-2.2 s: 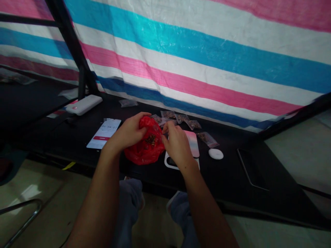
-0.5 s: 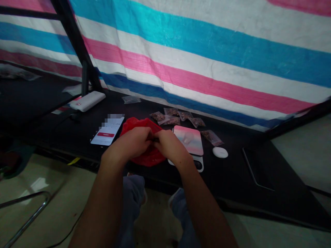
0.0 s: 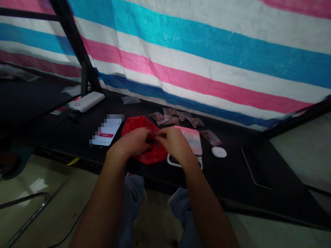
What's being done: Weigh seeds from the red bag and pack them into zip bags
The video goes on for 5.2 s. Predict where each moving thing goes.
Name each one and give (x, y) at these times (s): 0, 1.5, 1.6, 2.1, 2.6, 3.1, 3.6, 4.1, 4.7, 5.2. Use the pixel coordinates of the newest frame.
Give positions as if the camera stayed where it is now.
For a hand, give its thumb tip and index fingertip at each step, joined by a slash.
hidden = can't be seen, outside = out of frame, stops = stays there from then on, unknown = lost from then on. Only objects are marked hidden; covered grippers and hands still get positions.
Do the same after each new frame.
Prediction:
left hand: (149, 145)/(154, 142) (151, 138)/(158, 137) (152, 138)/(158, 137) (157, 136)/(161, 137) (170, 129)/(174, 124) (191, 134)/(197, 134) (183, 129)/(186, 130) (184, 130)/(185, 132) (152, 135)/(156, 137) (155, 139)/(159, 140)
right hand: (158, 138)/(154, 140) (191, 135)/(187, 133) (191, 135)/(187, 133) (190, 134)/(186, 131) (189, 128)/(184, 126) (198, 125)/(193, 124) (201, 124)/(195, 123) (202, 124)/(197, 123) (177, 122)/(171, 125) (178, 125)/(175, 127)

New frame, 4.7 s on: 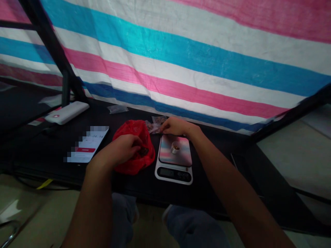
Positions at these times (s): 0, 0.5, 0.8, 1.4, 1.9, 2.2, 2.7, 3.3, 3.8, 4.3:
red plastic bag: (133, 146) (133, 146) (133, 146) (133, 146) (133, 146) (133, 146) (133, 146) (133, 146) (130, 159) (125, 160)
left hand: (139, 147)/(144, 149) (142, 151)/(147, 151) (144, 154)/(149, 155) (143, 156)/(146, 156) (143, 151)/(148, 154) (143, 150)/(147, 152) (176, 140)/(181, 141) (176, 143)/(183, 142) (134, 140)/(134, 122) (124, 138)/(132, 134)
right hand: (166, 132)/(160, 134) (167, 134)/(164, 136) (174, 132)/(174, 135) (189, 142)/(190, 150) (191, 169)/(189, 172) (196, 166)/(194, 169) (185, 139)/(183, 142) (186, 141)/(184, 143) (145, 166)/(138, 167) (145, 157)/(138, 160)

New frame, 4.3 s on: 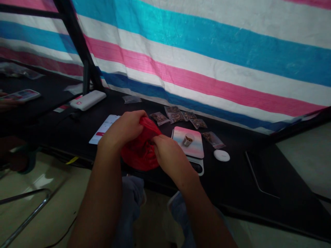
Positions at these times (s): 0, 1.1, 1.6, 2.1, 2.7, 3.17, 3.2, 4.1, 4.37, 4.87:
red plastic bag: (141, 145) (134, 149) (132, 151) (135, 151) (142, 148) stops
left hand: (139, 126)/(146, 123) (131, 141)/(136, 139) (127, 140)/(138, 137) (128, 142)/(141, 136) (138, 139)/(143, 135) (149, 133)/(151, 131) (149, 136)/(152, 135) (148, 140)/(162, 136) (147, 139)/(158, 135) (147, 148)/(158, 134)
right hand: (158, 146)/(152, 147) (163, 133)/(156, 136) (146, 137)/(143, 139) (144, 142)/(142, 143) (155, 137)/(150, 136) (184, 130)/(182, 129) (187, 130)/(184, 129) (182, 131)/(176, 129) (155, 140)/(149, 142) (156, 139)/(151, 139)

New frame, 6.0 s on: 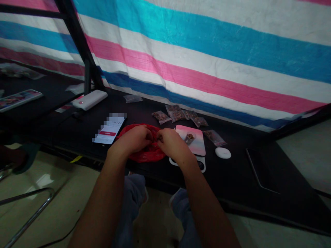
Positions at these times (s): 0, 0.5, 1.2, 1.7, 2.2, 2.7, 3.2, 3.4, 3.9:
left hand: (148, 141)/(153, 144) (150, 140)/(153, 143) (150, 148)/(156, 151) (153, 145)/(157, 149) (151, 139)/(152, 141) (143, 141)/(147, 144) stops
right hand: (161, 140)/(157, 142) (158, 140)/(153, 141) (187, 129)/(183, 127) (194, 135)/(190, 133) (161, 140)/(152, 140) (148, 151)/(140, 154) (150, 154)/(144, 157) (152, 153)/(146, 157) (156, 155)/(152, 160)

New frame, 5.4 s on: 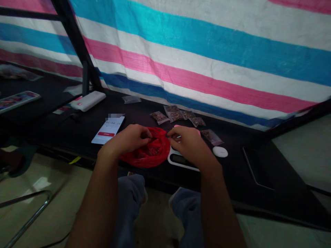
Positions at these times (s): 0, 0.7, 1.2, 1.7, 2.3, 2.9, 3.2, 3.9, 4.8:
red plastic bag: (145, 147) (145, 147) (145, 147) (145, 147) (149, 146) (146, 140) stops
small clear measuring cup: (187, 138) (187, 138) (187, 138) (187, 138) (187, 138) (187, 138) (187, 138) (150, 128) (145, 131)
small clear zip bag: (212, 137) (212, 137) (212, 137) (212, 137) (212, 137) (213, 135) (214, 135) (212, 123) (153, 126)
left hand: (149, 139)/(152, 141) (190, 132)/(195, 132) (190, 133)/(194, 133) (151, 133)/(153, 132) (153, 131)/(158, 128) (177, 132)/(177, 121) (192, 140)/(189, 133) (157, 132)/(158, 118) (143, 134)/(149, 130)
right hand: (172, 139)/(167, 139) (198, 131)/(193, 127) (199, 132)/(195, 129) (191, 131)/(185, 128) (211, 131)/(206, 127) (207, 139)/(216, 130) (209, 136)/(214, 130) (213, 120)/(215, 117) (152, 126)/(157, 110)

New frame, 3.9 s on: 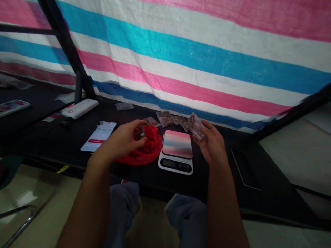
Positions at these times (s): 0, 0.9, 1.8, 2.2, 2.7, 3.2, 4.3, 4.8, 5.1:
small clear measuring cup: (140, 134) (135, 137) (133, 136) (132, 134) (134, 136) (135, 132) (167, 138) (171, 138) (139, 133)
small clear zip bag: (196, 127) (142, 132) (142, 132) (142, 134) (141, 135) (143, 131) (196, 122) (206, 126) (205, 130)
left hand: (146, 138)/(148, 124) (134, 140)/(140, 136) (135, 139)/(140, 128) (135, 137)/(140, 129) (138, 140)/(143, 129) (143, 132)/(140, 135) (170, 138)/(175, 129) (171, 142)/(179, 128) (145, 137)/(149, 121)
right hand: (198, 125)/(202, 121) (143, 132)/(147, 116) (144, 130)/(149, 121) (146, 131)/(148, 123) (147, 132)/(149, 122) (148, 134)/(150, 119) (197, 123)/(198, 123) (204, 128)/(208, 131) (205, 132)/(207, 132)

